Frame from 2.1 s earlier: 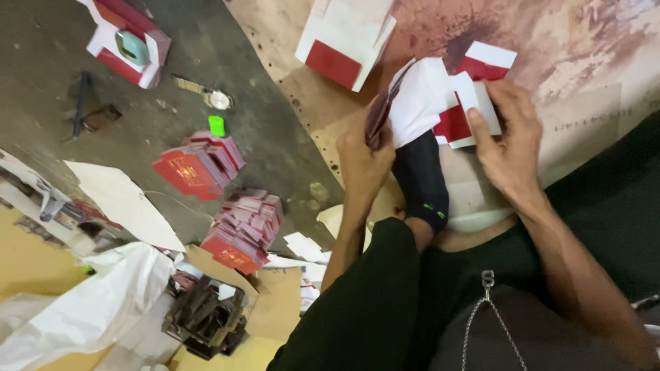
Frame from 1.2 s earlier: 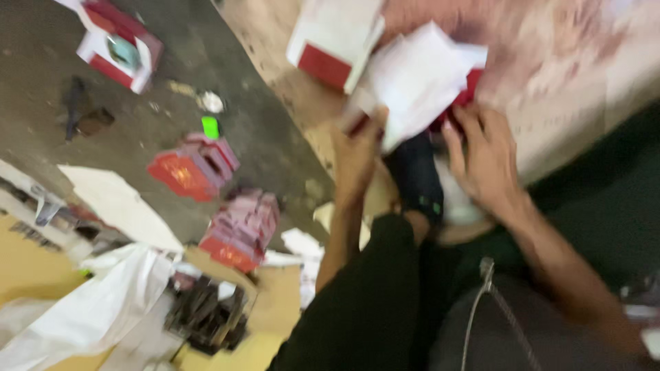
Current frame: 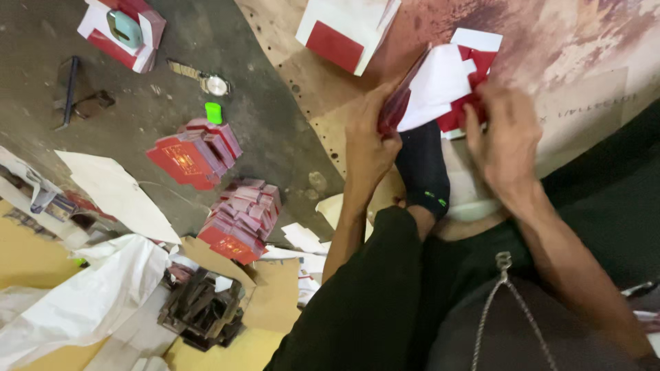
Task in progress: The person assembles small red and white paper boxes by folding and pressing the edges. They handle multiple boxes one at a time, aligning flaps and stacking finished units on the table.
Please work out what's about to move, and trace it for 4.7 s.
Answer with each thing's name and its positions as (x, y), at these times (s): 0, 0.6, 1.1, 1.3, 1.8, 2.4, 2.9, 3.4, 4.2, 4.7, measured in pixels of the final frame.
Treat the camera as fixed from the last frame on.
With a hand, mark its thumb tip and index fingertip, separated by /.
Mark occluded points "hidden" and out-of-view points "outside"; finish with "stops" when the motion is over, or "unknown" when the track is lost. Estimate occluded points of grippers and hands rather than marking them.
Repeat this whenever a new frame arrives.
stack of red and white box blanks: (428, 89) (430, 98) (430, 84) (427, 91) (424, 83) (453, 110) (442, 112) (440, 118) (421, 104) (396, 94)
left hand: (388, 125)/(381, 102) (400, 101)/(394, 72) (414, 112)/(414, 106) (414, 106)/(411, 95) (430, 127)/(419, 125) (425, 104)/(399, 83) (426, 129)/(408, 112) (415, 133)/(406, 120) (394, 125)/(385, 105) (378, 130)/(366, 108)
right hand: (470, 120)/(475, 102) (472, 105)/(471, 94) (476, 132)/(475, 119) (483, 123)/(483, 108) (475, 128)/(472, 114) (518, 109)/(518, 81) (580, 226)/(586, 195) (623, 199)/(629, 171) (470, 155)/(473, 127) (452, 146)/(456, 126)

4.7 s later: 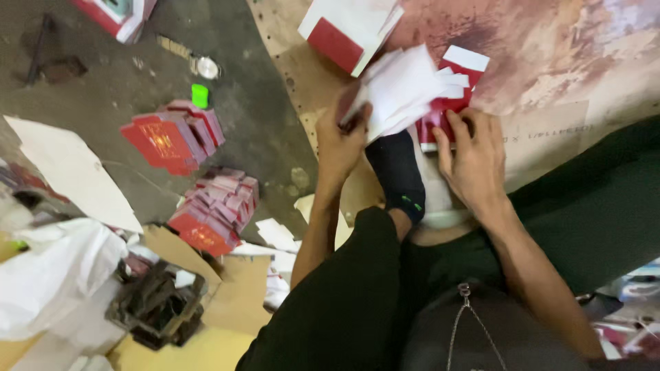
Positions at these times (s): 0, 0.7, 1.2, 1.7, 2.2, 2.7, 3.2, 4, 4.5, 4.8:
stack of red and white box blanks: (394, 93) (416, 101) (407, 97) (413, 92) (397, 89) (393, 87) (428, 121) (431, 110) (426, 116) (402, 95)
left hand: (372, 126)/(362, 103) (408, 113)/(394, 101) (399, 127)/(395, 110) (400, 121)/(391, 106) (394, 119)/(386, 106) (387, 133)/(386, 113) (402, 135)/(396, 118) (407, 107)/(381, 83) (398, 108)/(368, 90) (401, 111)/(389, 95)
right hand: (441, 150)/(448, 131) (462, 125)/(462, 109) (463, 130)/(459, 114) (457, 140)/(457, 124) (454, 136)/(455, 121) (448, 131)/(450, 116) (452, 136)/(452, 128) (457, 116)/(458, 101) (456, 118)/(455, 101) (455, 128)/(455, 108)

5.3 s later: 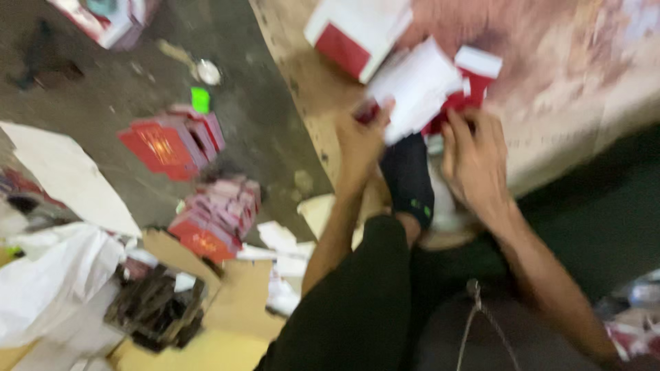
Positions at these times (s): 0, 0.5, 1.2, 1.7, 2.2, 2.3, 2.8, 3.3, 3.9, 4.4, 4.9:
stack of red and white box blanks: (410, 91) (402, 91) (434, 112) (414, 105) (385, 105) (400, 79) (435, 113) (429, 112) (434, 108) (435, 136) (425, 131)
left hand: (410, 108)/(399, 101) (396, 118)/(388, 111) (412, 105)/(382, 79) (392, 113)/(374, 103) (378, 115)/(370, 106) (402, 109)/(391, 107) (406, 108)/(388, 91) (414, 107)/(392, 85) (404, 96)/(389, 90) (419, 109)/(382, 76) (396, 128)/(378, 115)
right hand: (461, 133)/(463, 113) (452, 135)/(453, 117) (452, 125)/(460, 107) (444, 138)/(470, 103) (461, 132)/(464, 108) (456, 132)/(472, 103) (453, 128)/(453, 104) (463, 116)/(463, 91) (459, 120)/(461, 101) (464, 126)/(468, 106) (466, 142)/(460, 117)

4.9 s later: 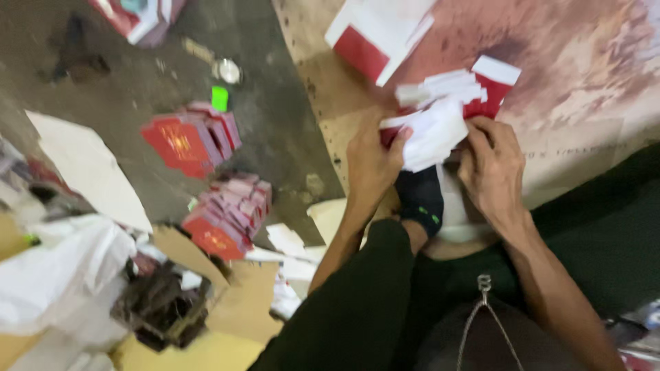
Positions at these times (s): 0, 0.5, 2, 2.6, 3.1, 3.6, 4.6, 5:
stack of red and white box blanks: (425, 134) (394, 117) (432, 114) (433, 116) (414, 93) (429, 111) (434, 99) (435, 107)
left hand: (396, 131)/(379, 118) (387, 123)/(382, 113) (419, 113)/(401, 104) (420, 104)/(405, 103) (398, 114)/(387, 115) (420, 115)/(400, 110) (429, 115)/(413, 88) (435, 116)/(434, 89)
right hand: (465, 144)/(458, 120) (466, 134)/(462, 113) (459, 126)/(464, 114) (454, 125)/(465, 101) (451, 135)/(458, 117) (473, 122)/(476, 115) (457, 133)/(455, 118) (462, 122)/(455, 82)

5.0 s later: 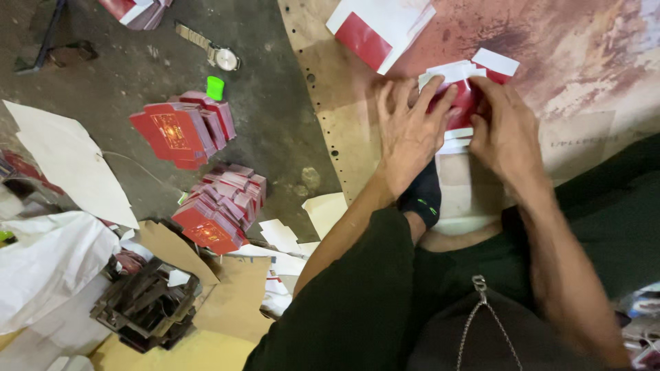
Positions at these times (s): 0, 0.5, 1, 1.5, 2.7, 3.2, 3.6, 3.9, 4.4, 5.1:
stack of red and white box blanks: (379, 27) (379, 27) (414, 63) (477, 103) (429, 100) (420, 89) (433, 114) (453, 89) (434, 92) (432, 97)
left hand: (450, 111)/(452, 83) (424, 110)/(418, 75) (404, 85)/(402, 72) (449, 133)/(457, 104) (409, 122)/(412, 118) (406, 118)/(400, 99) (412, 115)/(389, 75) (441, 129)/(431, 106) (414, 112)/(403, 87) (411, 118)/(401, 91)
right hand: (478, 117)/(475, 76) (431, 33)/outside (447, 80)/(457, 58) (489, 102)/(495, 102) (474, 141)/(485, 120) (469, 141)/(477, 124) (478, 114)/(483, 92) (487, 134)/(493, 114) (476, 133)/(480, 115) (477, 126)/(479, 112)

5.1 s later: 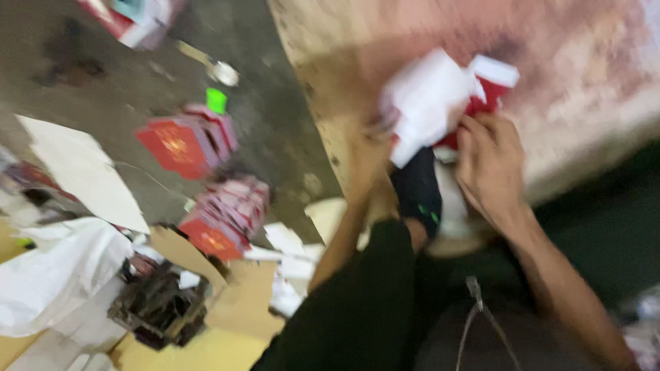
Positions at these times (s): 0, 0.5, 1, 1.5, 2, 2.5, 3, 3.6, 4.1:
stack of red and white box blanks: (425, 103) (413, 93) (412, 95) (414, 86) (410, 99) (409, 90) (405, 88) (436, 113) (403, 82)
left hand: (403, 125)/(393, 98) (396, 122)/(385, 95) (400, 126)/(392, 101) (395, 117)/(384, 93) (395, 129)/(386, 108) (396, 120)/(388, 99) (397, 117)/(394, 101) (401, 119)/(390, 102) (406, 121)/(399, 127)
right hand: (468, 133)/(469, 118) (458, 131)/(461, 114) (458, 145)/(460, 129) (457, 140)/(461, 125) (456, 150)/(459, 131) (458, 146)/(462, 131) (453, 151)/(461, 131) (460, 139)/(465, 108) (450, 139)/(454, 123)

